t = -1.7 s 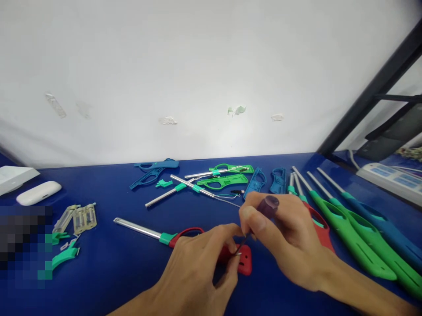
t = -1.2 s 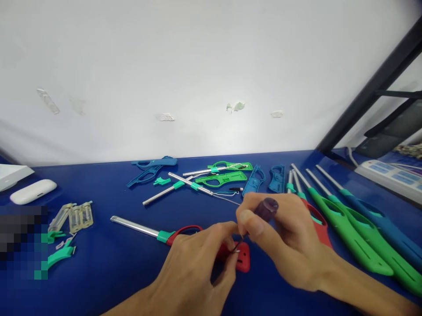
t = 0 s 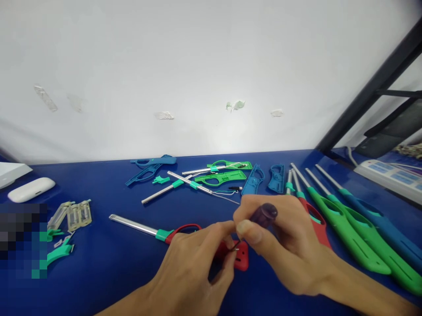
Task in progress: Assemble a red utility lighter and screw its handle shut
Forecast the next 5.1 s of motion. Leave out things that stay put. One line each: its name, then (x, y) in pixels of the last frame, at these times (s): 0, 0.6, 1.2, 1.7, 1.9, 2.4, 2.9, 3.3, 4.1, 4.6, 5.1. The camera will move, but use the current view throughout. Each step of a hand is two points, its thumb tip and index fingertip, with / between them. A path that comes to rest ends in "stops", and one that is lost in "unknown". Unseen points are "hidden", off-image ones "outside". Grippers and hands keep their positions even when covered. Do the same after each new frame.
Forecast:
red utility lighter: (180, 235) (180, 235) (180, 236) (177, 237) (177, 237) (178, 237) (182, 249) (147, 268) stops
purple-handled screwdriver: (255, 225) (260, 224) (262, 228) (256, 227) (257, 227) (253, 223) (251, 227) (227, 214) (219, 221) stops
left hand: (225, 248)/(241, 241) (224, 248)/(241, 239) (234, 250)/(240, 254) (238, 249)/(238, 251) (237, 248)/(238, 253) (227, 250)/(235, 258) (245, 272)/(232, 244) (209, 251)/(207, 237) (207, 250)/(208, 233) stops
right hand: (234, 222)/(246, 246) (240, 221)/(254, 250) (233, 228)/(246, 257) (231, 223)/(243, 256) (232, 222)/(241, 257) (232, 219)/(250, 251) (230, 224)/(254, 248) (221, 214)/(216, 189) (233, 214)/(216, 205) (228, 216)/(216, 210) (224, 223)/(216, 218)

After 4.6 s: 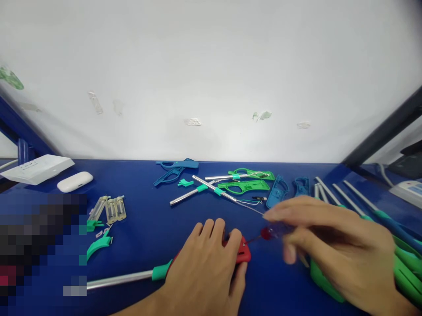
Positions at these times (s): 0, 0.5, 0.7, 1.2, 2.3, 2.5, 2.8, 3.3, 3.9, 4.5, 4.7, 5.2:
right hand: (276, 226)/(274, 218) (273, 233)/(273, 227) (281, 227)/(264, 220) (278, 229)/(278, 226) (286, 231)/(272, 227) (283, 243)/(291, 255) (278, 229)/(269, 213) (280, 241)/(272, 245) (281, 231)/(257, 214) (279, 243)/(268, 238) (286, 231)/(262, 222) (277, 246)/(271, 232)

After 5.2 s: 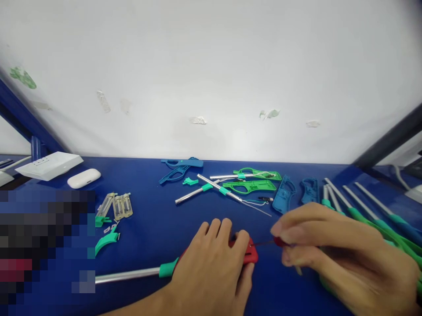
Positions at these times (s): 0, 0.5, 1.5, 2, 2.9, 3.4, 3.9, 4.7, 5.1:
red utility lighter: (183, 265) (183, 266) (183, 264) (184, 265) (184, 265) (204, 269) (221, 243) (229, 229) (251, 205)
purple-handled screwdriver: (281, 240) (287, 244) (286, 241) (292, 250) (287, 238) (252, 207) (239, 213) stops
left hand: (244, 258)/(243, 246) (245, 259)/(243, 244) (245, 258)/(244, 245) (246, 259)/(244, 243) (245, 259)/(243, 245) (274, 297)/(265, 272) outside outside/(299, 308) (240, 251)/(251, 222)
right hand: (288, 249)/(283, 235) (282, 254)/(300, 245) (283, 245)/(281, 239) (271, 264)/(317, 252) (277, 234)/(307, 234) (264, 203)/(259, 192) (246, 250)/(230, 240) (258, 270)/(241, 234) (269, 210)/(249, 206)

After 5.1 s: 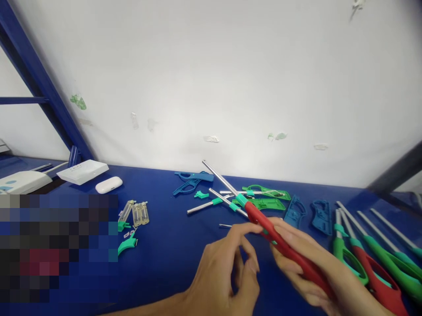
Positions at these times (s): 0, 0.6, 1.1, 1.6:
red utility lighter: (262, 222) (264, 222) (260, 232) (265, 222)
left hand: (252, 266)/(262, 238) (270, 293)/(261, 222) (262, 296)/(269, 244) (264, 309)/(264, 225)
right hand: (280, 228)/(259, 223) (279, 226)/(269, 244) (273, 235)/(277, 266) (279, 230)/(280, 257)

